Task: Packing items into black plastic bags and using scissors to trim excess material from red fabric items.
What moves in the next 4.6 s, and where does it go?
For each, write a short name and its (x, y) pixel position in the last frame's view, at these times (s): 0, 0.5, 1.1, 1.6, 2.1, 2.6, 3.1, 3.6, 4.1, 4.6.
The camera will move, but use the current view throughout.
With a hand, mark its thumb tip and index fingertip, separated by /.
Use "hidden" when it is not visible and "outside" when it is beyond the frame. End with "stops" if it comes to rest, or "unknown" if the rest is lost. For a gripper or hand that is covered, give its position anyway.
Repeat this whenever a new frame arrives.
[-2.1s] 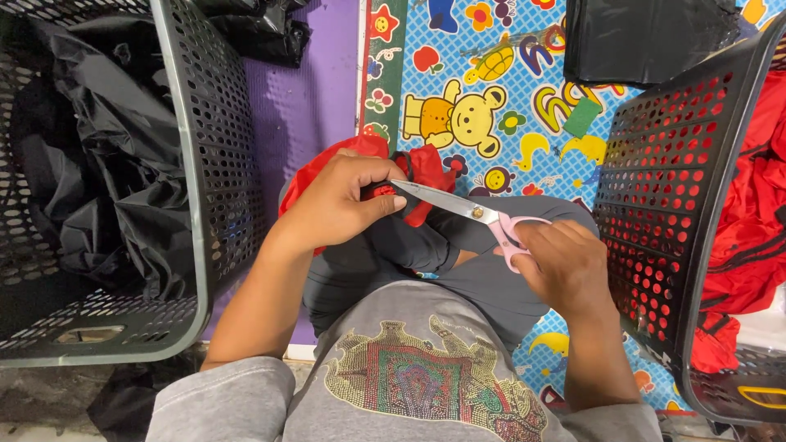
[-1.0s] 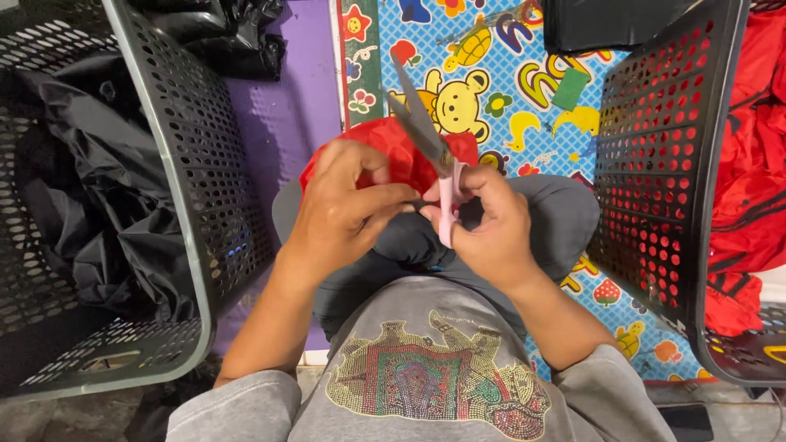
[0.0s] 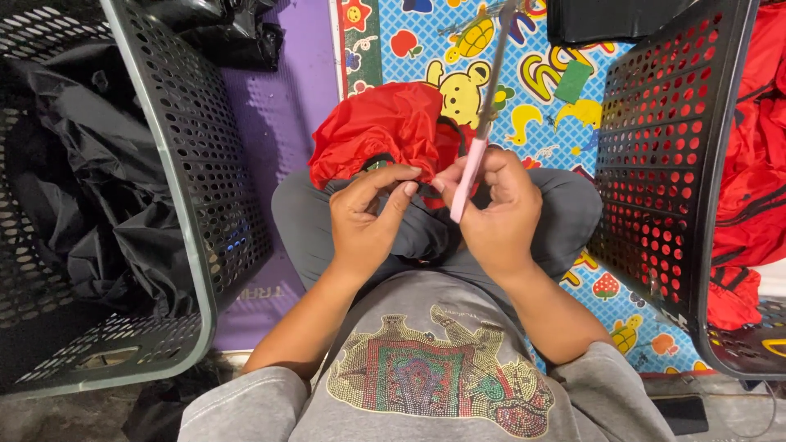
pink-handled scissors: (481, 129) (495, 134) (433, 165) (498, 129) (445, 201) (448, 199) (451, 195) (453, 202) stops
red fabric item with black trim: (387, 133) (400, 126) (378, 130) (408, 119) (368, 110) (364, 102) (363, 101) (356, 100) (351, 103) (350, 104)
left hand: (415, 183)/(419, 170) (434, 197)/(415, 143) (423, 188)/(401, 141) (402, 185)/(377, 132) (388, 176)/(349, 124) (388, 173)/(347, 129) (389, 168)/(345, 127) (384, 172)/(342, 130) stops
right hand: (436, 178)/(455, 169) (433, 189)/(454, 177) (433, 174)/(441, 183) (445, 181)/(467, 174) (458, 244)/(474, 222) (460, 248)/(476, 221) (467, 241)/(479, 222) stops

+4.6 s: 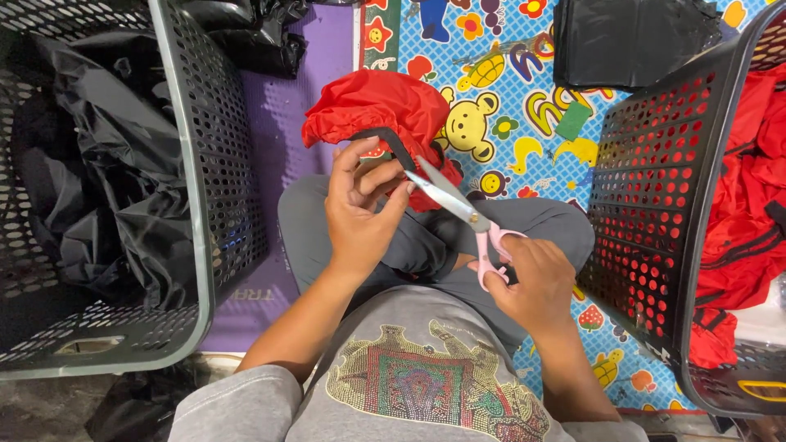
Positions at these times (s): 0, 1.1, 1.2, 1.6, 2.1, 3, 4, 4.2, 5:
pink-handled scissors: (474, 219) (478, 179) (475, 179) (549, 125) (537, 96) (511, 184) (499, 143) (492, 141) (511, 134)
red fabric item with black trim: (388, 117) (402, 135) (404, 136) (409, 165) (431, 197) (432, 188) (432, 205) stops
left hand: (412, 184)/(375, 141) (424, 193)/(409, 145) (422, 195)/(410, 150) (420, 188)/(421, 182) (418, 189)/(435, 187) (410, 172)/(417, 166) (417, 188)/(428, 194) (423, 194)/(427, 201) (427, 215)/(436, 204)
right hand: (485, 262)/(499, 243) (437, 213)/(472, 194) (439, 199)/(465, 186) (482, 188)/(511, 168) (491, 155)/(516, 139) (475, 240)/(504, 221) (449, 206)/(475, 185) (445, 207)/(464, 187) (458, 202)/(474, 182)

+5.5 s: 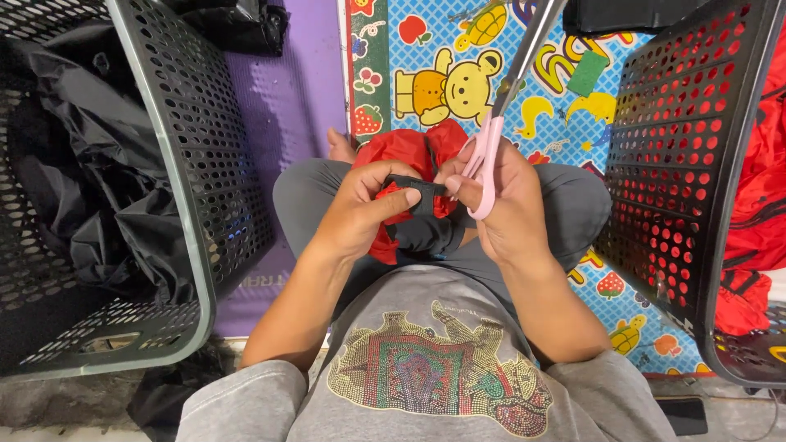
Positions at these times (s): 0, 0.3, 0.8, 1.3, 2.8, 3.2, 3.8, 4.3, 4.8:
pink-handled scissors: (502, 101) (504, 98) (487, 168) (479, 187) (476, 195) (477, 194) (482, 183) (473, 127) (521, 96)
red fabric item with black trim: (418, 182) (416, 178) (395, 186) (390, 179) (393, 173) (393, 173) (389, 173) (409, 173) (407, 184)
left hand: (418, 199)/(422, 188) (420, 198)/(421, 190) (394, 175)/(387, 179) (384, 179)/(378, 186) (387, 196)/(381, 195) (386, 198)/(381, 196) (393, 200)/(389, 194) (403, 192)/(424, 190) (373, 197)/(387, 188)
right hand: (445, 182)/(461, 159) (444, 172)/(467, 154) (496, 216)/(515, 189) (514, 239)/(517, 202) (510, 236)/(518, 207) (513, 228)/(522, 205) (519, 216)/(514, 202) (438, 197)/(457, 168) (477, 176)/(497, 152)

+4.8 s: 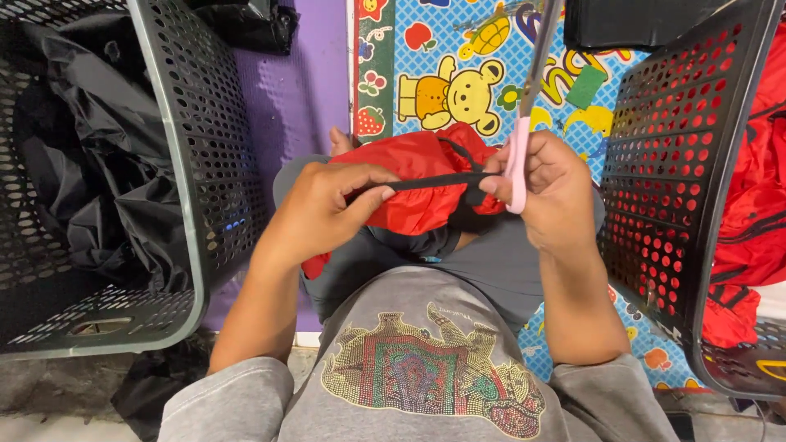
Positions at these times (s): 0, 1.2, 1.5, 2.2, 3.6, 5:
pink-handled scissors: (527, 101) (534, 112) (526, 117) (520, 121) stops
red fabric item with black trim: (411, 182) (376, 161) (384, 145) (372, 156) (422, 191) (431, 181)
left hand: (378, 192)/(392, 185) (338, 144)/(357, 106) (338, 143)/(357, 101) (356, 142)/(341, 109) (324, 141)/(332, 159) (302, 154)/(297, 163)
right hand: (480, 178)/(500, 155) (538, 144)/(544, 141) (520, 158)/(534, 146) (429, 203)/(431, 177) (585, 186)/(540, 156) (568, 165)/(579, 171)

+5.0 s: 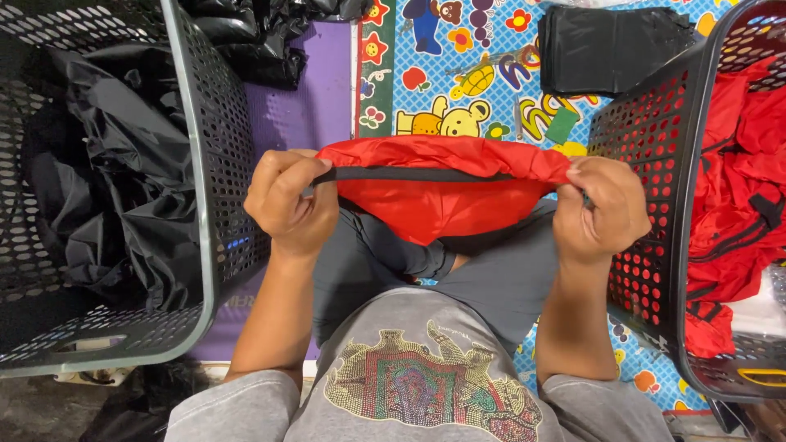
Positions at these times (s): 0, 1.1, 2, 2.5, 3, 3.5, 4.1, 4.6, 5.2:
red fabric item with black trim: (442, 184) (461, 200) (468, 213) (487, 192) (472, 182) (470, 180) (465, 184) (460, 181) (457, 178)
left hand: (322, 159)/(322, 164) (322, 157)/(333, 152) (350, 175)/(360, 175) (432, 181)/(449, 181) (444, 184)/(455, 182) (445, 188)/(453, 193) (443, 184)/(450, 193) (444, 185)/(450, 199) (435, 182)/(442, 200)
right hand: (563, 172)/(573, 175) (626, 169)/(605, 174) (604, 182)/(591, 186) (553, 138)/(542, 151) (459, 191)/(466, 186) (469, 186)/(466, 188) (483, 184)/(479, 186) (462, 184)/(465, 190) (453, 190)/(453, 189)

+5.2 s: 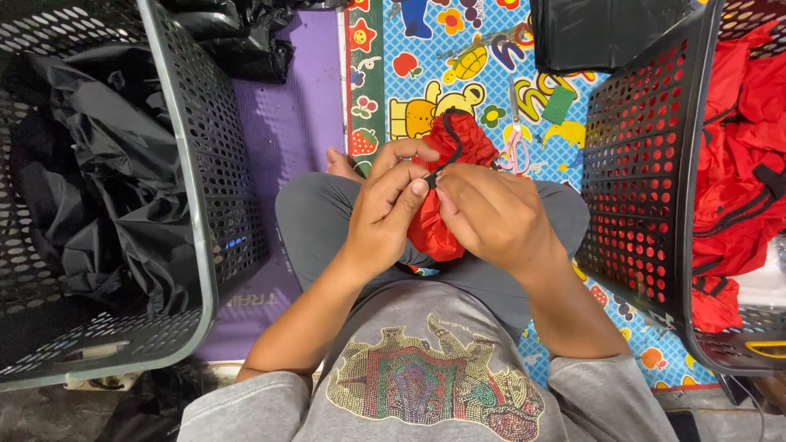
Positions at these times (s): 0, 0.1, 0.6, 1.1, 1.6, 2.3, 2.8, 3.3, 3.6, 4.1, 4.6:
left hand: (422, 177)/(431, 194) (422, 178)/(433, 196) (431, 193)/(436, 197) (426, 191)/(435, 195) (419, 192)/(429, 197) (432, 199)/(435, 186) (424, 185)/(429, 176) (425, 186)/(427, 182) (427, 188)/(427, 184) stops
right hand: (441, 184)/(442, 183) (439, 183)/(440, 183) (447, 183)/(445, 195) (437, 188)/(438, 196) (441, 188)/(440, 177) (444, 181)/(445, 186) (456, 176)/(448, 175) (447, 176)/(444, 181) (458, 180)/(455, 180) (451, 178)/(447, 184) (451, 184)/(446, 187)

